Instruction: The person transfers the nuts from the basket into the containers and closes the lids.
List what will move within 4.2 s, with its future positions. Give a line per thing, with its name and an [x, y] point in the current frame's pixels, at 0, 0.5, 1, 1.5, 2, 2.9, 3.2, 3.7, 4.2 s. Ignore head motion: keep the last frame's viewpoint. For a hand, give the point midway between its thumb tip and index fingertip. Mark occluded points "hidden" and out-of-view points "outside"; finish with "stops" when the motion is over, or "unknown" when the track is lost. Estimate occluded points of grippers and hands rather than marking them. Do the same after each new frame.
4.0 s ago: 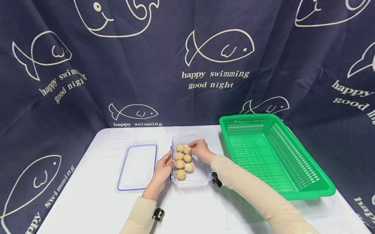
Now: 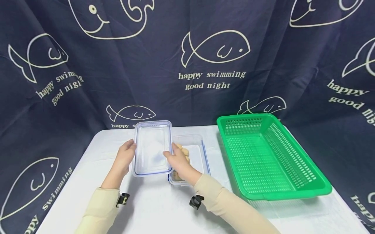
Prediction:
clear plastic lid with blue rim: [153, 148] [168, 137] [175, 130] [178, 137] [180, 153] [188, 158] stops
left hand: [135, 143] [146, 134] [151, 131] [156, 135] [164, 145] [174, 152] [174, 153] [172, 155] [172, 155]
right hand: [172, 147] [190, 136] [203, 129] [208, 137] [201, 148] [207, 152] stops

